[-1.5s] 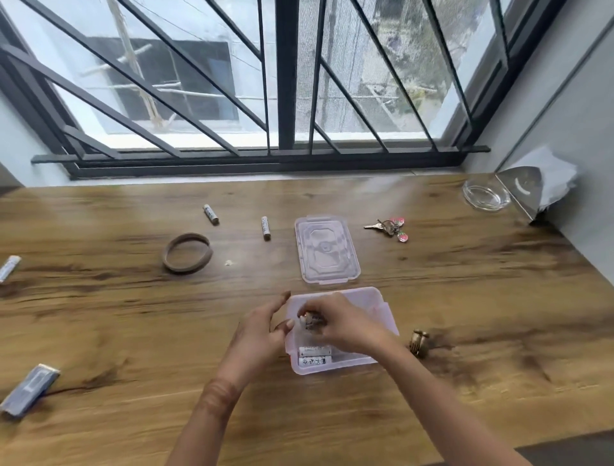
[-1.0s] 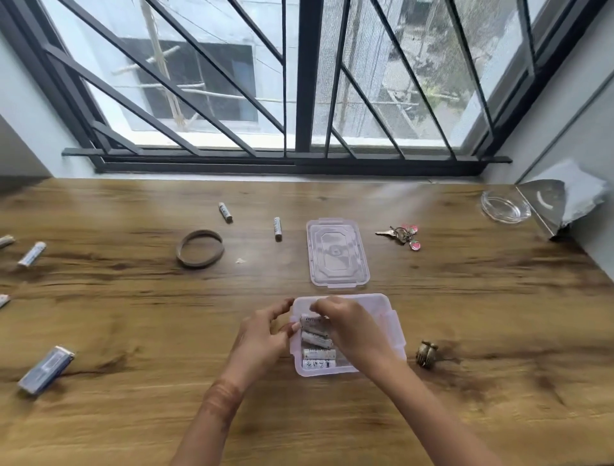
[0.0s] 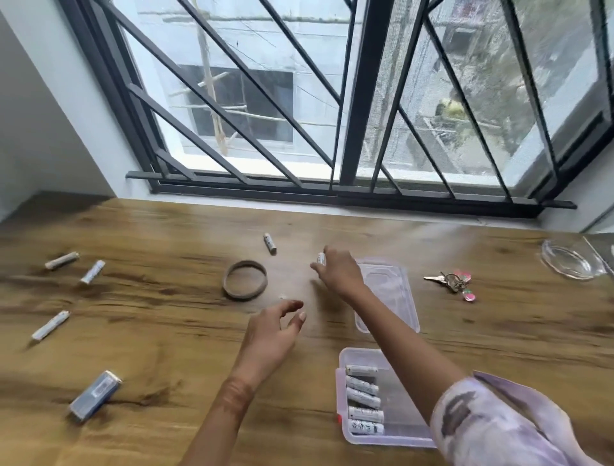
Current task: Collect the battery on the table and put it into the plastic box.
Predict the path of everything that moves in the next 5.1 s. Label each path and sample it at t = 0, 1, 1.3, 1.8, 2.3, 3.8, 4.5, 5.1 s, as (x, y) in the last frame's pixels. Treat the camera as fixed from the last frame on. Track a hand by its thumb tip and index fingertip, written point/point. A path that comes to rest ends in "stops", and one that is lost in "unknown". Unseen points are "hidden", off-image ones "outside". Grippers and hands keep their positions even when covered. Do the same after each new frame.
white cylindrical battery: (321, 259) (321, 267) (278, 287) (188, 308) (160, 316) (247, 347) (406, 389) (403, 427)
white cylindrical battery: (271, 243) (282, 243) (268, 274) (183, 308) (155, 317) (247, 340) (410, 382) (403, 415)
white cylindrical battery: (51, 325) (51, 325) (51, 325) (51, 325) (58, 317) (244, 334) (414, 377) (396, 402)
white cylindrical battery: (93, 272) (93, 272) (93, 272) (93, 272) (93, 272) (241, 317) (418, 372) (397, 391)
left hand: (302, 309)/(302, 297) (284, 247)/(283, 250) (269, 273)/(265, 274) (96, 314)/(90, 303) (60, 316)/(57, 314) (240, 318)/(245, 305) (388, 437)/(356, 324) (388, 452)/(354, 322)
right hand: (313, 260)/(325, 257) (322, 268)/(318, 263) (272, 269)/(265, 275) (171, 309)/(174, 306) (142, 316)/(149, 310) (235, 324)/(231, 320) (413, 405)/(402, 385) (411, 397)/(382, 375)

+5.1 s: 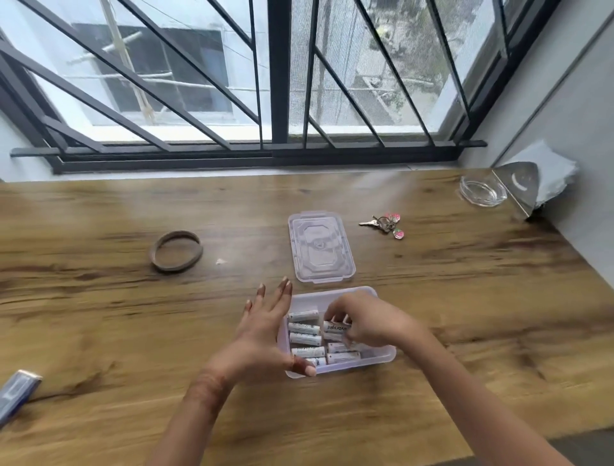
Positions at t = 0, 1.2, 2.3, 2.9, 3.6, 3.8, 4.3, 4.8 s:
white cylindrical battery: outside outside outside (139, 266) (332, 313) (332, 315) (337, 322) (337, 322)
clear plastic box with red latches: (336, 332) (366, 330) (366, 330) (366, 330) (332, 328) stops
left hand: (321, 376)/(290, 272) (197, 306)/(159, 259) outside (168, 281)/(164, 260) (312, 368)/(284, 283) (316, 374)/(285, 286) (318, 381)/(285, 286) (317, 380)/(284, 287)
right hand: (349, 330)/(323, 316) (165, 291)/(153, 286) outside (156, 260)/(152, 261) (365, 338)/(346, 330) (362, 322)/(344, 327) (326, 297)/(320, 294) (311, 261)/(342, 251)

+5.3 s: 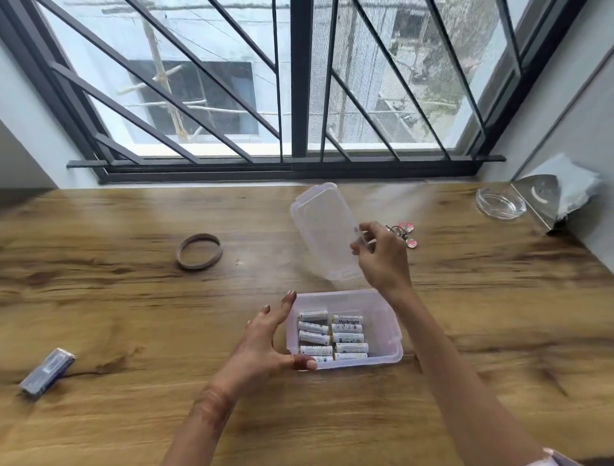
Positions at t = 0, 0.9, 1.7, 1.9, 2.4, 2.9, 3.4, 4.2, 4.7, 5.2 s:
clear plastic box with red latches: (343, 330) (339, 334) (337, 332) (338, 332) (339, 332) (339, 331) (376, 303) (573, 273) (583, 274) (588, 271)
clear plastic lid: (329, 232) (341, 328) (339, 327) (340, 326) (341, 327) (339, 326) (380, 298) (598, 266) (603, 269) (603, 266)
left hand: (323, 367)/(297, 286) (302, 326)/(294, 302) (311, 347)/(294, 327) (311, 342)/(301, 326) (308, 336)/(296, 314) (308, 340)/(293, 309) (340, 303)/(336, 276) (547, 235)/(571, 229) (572, 230)/(575, 224) (578, 227)/(557, 219)
right hand: (355, 244)/(355, 229) (364, 362)/(355, 346) (385, 331)/(390, 322) (385, 335)/(396, 322) (389, 335)/(402, 308) (387, 332)/(403, 309) (434, 314)/(443, 297) outside outside outside

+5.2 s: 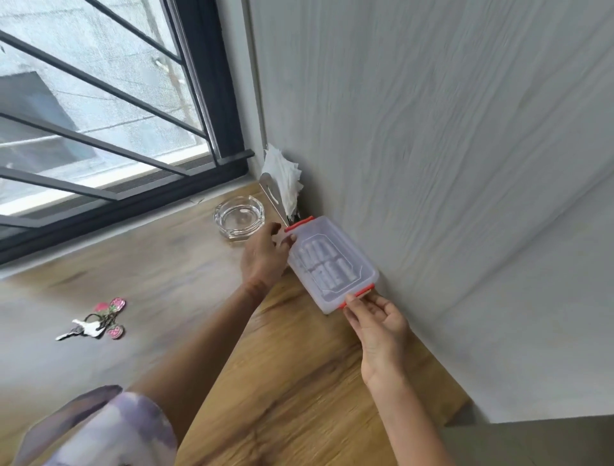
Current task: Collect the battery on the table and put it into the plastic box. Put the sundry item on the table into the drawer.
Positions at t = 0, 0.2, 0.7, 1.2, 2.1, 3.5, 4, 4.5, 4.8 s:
clear plastic box with red latches: (330, 266) (328, 265) (311, 267) stops
clear plastic lid: (332, 262) (329, 261) (308, 261) stops
left hand: (292, 232)/(281, 225) (277, 254)/(269, 240) (73, 427)/(90, 411) unknown
right hand: (347, 296)/(360, 287) (349, 293)/(366, 289) (225, 389)/(243, 374) outside outside unknown

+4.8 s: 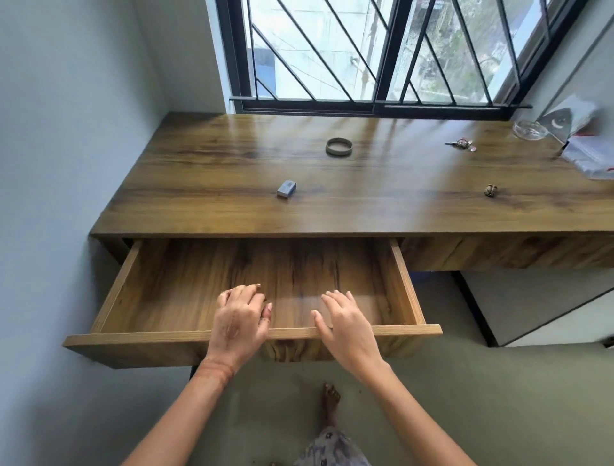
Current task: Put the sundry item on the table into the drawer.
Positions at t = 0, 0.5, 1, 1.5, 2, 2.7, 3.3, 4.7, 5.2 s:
brown bangle: (339, 147) (339, 147) (339, 147) (347, 168) (351, 278) (345, 289) hidden hidden hidden
small blue and white box: (287, 188) (287, 188) (287, 187) (300, 199) (310, 281) hidden hidden hidden hidden
left hand: (263, 310)/(260, 305) (288, 218)/(282, 206) (294, 184)/(284, 183) (307, 196)/(296, 192) (320, 275)/(307, 273) (321, 269)/(311, 270) (419, 190)/(417, 190) (464, 141)/(460, 142) (473, 134)/(468, 136)
right hand: (315, 308)/(322, 289) (339, 210)/(345, 197) (343, 159)/(342, 145) (349, 185)/(346, 180) (345, 304)/(345, 299) (346, 297)/(352, 298) (455, 191)/(457, 190) (494, 176)/(486, 173) (491, 181)/(487, 172)

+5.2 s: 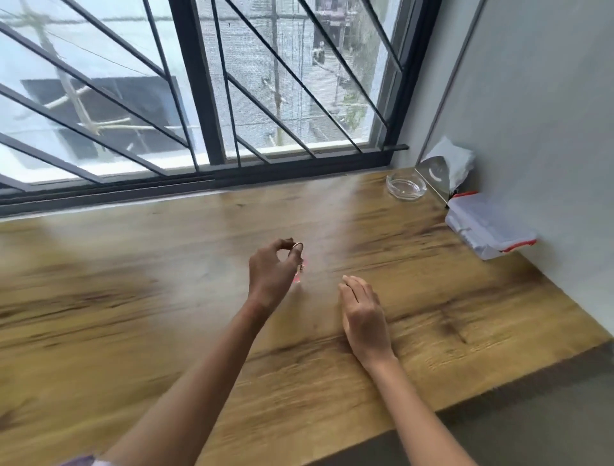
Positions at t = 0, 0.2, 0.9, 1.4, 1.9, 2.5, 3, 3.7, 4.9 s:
keys with pink keychain: (299, 264) (242, 315) outside outside outside outside outside hidden hidden
left hand: (298, 242)/(297, 242) (241, 285)/(248, 288) outside outside outside outside outside outside outside
right hand: (349, 302)/(341, 286) (317, 322)/(318, 305) outside outside outside outside outside outside outside

